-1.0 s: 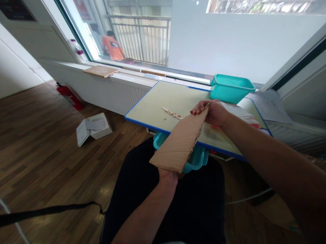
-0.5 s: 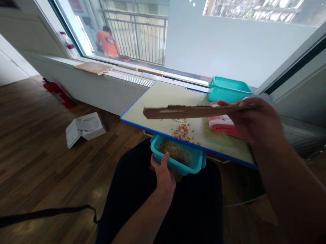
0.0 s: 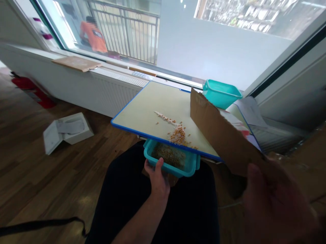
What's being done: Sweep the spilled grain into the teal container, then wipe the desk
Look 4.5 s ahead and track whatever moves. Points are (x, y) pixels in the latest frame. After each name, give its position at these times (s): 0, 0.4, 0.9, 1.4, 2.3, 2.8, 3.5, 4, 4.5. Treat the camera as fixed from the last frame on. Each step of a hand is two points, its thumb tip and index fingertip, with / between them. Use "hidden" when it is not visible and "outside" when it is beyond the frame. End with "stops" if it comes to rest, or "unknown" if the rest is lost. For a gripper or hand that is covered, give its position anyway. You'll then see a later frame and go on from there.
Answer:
brown cardboard sheet: (224, 138) (219, 131) (198, 128) (188, 126) (164, 120) (151, 119) (154, 82) (144, 91) (131, 96)
teal plastic container with grain: (171, 157) (168, 158) (168, 157) (164, 157) (150, 153) (143, 151) (143, 149) (140, 147) (131, 146)
spilled grain: (178, 134) (178, 134) (178, 134) (177, 133) (160, 126) (151, 126) (148, 122) stops
left hand: (160, 158)/(150, 156) (158, 159)/(147, 157) (158, 158)/(146, 157) (155, 157)/(142, 158) (142, 154)/(131, 156) (136, 153)/(126, 156) (130, 150)/(122, 153) (125, 149)/(119, 150) (113, 147)/(108, 149)
right hand: (277, 188)/(267, 171) (221, 151)/(224, 153) (200, 149)/(203, 143) (189, 147)/(191, 140) (165, 141)/(170, 135) (152, 139)/(157, 134) (164, 102)/(170, 95) (157, 96)/(156, 94) (144, 97)/(143, 93)

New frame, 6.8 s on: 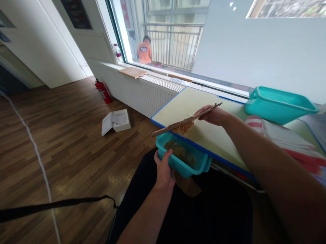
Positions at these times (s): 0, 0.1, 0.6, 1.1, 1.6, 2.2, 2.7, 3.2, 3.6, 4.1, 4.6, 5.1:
brown cardboard sheet: (186, 121) (188, 122) (200, 133) (211, 146) (213, 152) (263, 137) (251, 141) (247, 143) (235, 143) (221, 139) (204, 135) (190, 130)
teal plastic container with grain: (182, 155) (184, 156) (193, 163) (207, 172) (213, 175) (209, 170) (205, 168) (201, 166) (199, 166) (194, 163) (184, 156) (175, 149)
spilled grain: (184, 128) (186, 130) (197, 137) (204, 152) (218, 153) (219, 149) (219, 149) (219, 149) (215, 148) (205, 146) (193, 140) (180, 136)
left hand: (170, 149)/(160, 149) (172, 150)/(162, 149) (181, 157)/(168, 155) (193, 164)/(179, 159) (200, 166)/(184, 160) (196, 162)/(183, 156) (192, 161)/(180, 155) (189, 159)/(177, 155) (188, 158)/(176, 155) (184, 156)/(172, 154) (175, 151)/(165, 149) (165, 147)/(156, 147)
right hand: (199, 119)/(198, 115) (200, 120)/(199, 116) (214, 130)/(213, 126) (230, 143)/(227, 138) (235, 148)/(230, 144) (281, 164)/(278, 155) (262, 164)/(259, 163) (250, 168)/(248, 170) (233, 168)/(234, 166) (220, 165)/(221, 164) (205, 157)/(206, 158) (191, 151)/(192, 149)

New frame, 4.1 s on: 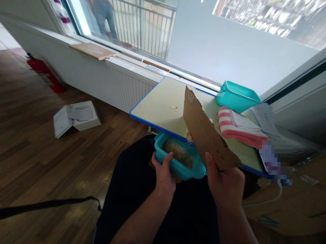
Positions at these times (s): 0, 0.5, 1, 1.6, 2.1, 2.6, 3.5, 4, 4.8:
brown cardboard sheet: (206, 131) (192, 129) (178, 125) (189, 110) (195, 101) (185, 106) (173, 120) (177, 125) (178, 123)
teal plastic container with grain: (180, 156) (170, 150) (160, 145) (157, 144) (145, 139) (145, 140) (151, 144) (154, 145) (156, 146)
spilled grain: (189, 138) (178, 134) (164, 131) (154, 141) (142, 138) (143, 140) (147, 143) (151, 145) (153, 146)
left hand: (170, 151)/(157, 150) (161, 147)/(149, 146) (150, 144)/(138, 145) (145, 143)/(134, 144) (132, 140)/(122, 141) (132, 140)/(123, 140) (136, 142)/(128, 141) (139, 143)/(131, 141) (141, 143)/(135, 140)
right hand: (207, 156)/(207, 154) (195, 151)/(194, 151) (181, 148)/(181, 144) unknown

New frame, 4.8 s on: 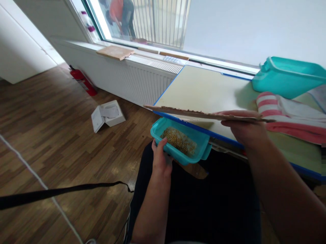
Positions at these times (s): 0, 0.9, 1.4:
brown cardboard sheet: (206, 116) (217, 130) (224, 134)
right hand: (221, 121)/(221, 113) (233, 133)/(229, 130) (238, 137)/(234, 132)

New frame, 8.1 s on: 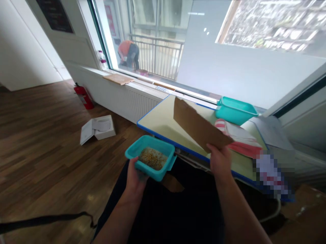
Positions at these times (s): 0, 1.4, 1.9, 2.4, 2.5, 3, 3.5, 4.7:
brown cardboard sheet: (199, 127) (269, 80) (258, 81) (247, 94) (245, 96) (241, 104) (245, 100) (245, 100)
teal plastic container with grain: (151, 157) hidden (253, 92) (244, 104) (243, 105) (239, 111) stops
white paper tissue: (241, 134) (241, 134) (241, 134) (241, 134) (241, 134) (241, 134) (241, 134) (256, 129)
right hand: (208, 143)/(208, 137) outside/(313, 86) (280, 87)/(278, 82) (265, 97)/(261, 95) (263, 99)/(258, 96) (261, 105)/(254, 101) (270, 102)/(260, 101) (268, 122)/(271, 117)

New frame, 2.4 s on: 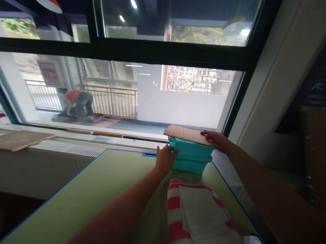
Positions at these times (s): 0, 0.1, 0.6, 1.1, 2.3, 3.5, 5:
brown cardboard sheet: (190, 135) (189, 137) (190, 145) stops
teal plastic container with grain: (191, 150) (190, 152) (189, 162) stops
white paper tissue: (203, 213) (203, 213) (203, 213) (203, 213) (220, 240) hidden outside
left hand: (177, 150)/(176, 151) (176, 150)/(174, 150) (175, 153)/(171, 149) (148, 141)/(154, 140) outside/(197, 183) unknown
right hand: (205, 136)/(201, 134) (204, 138)/(200, 136) (206, 144)/(199, 141) (212, 148)/(203, 146) (227, 208)/(227, 195) unknown

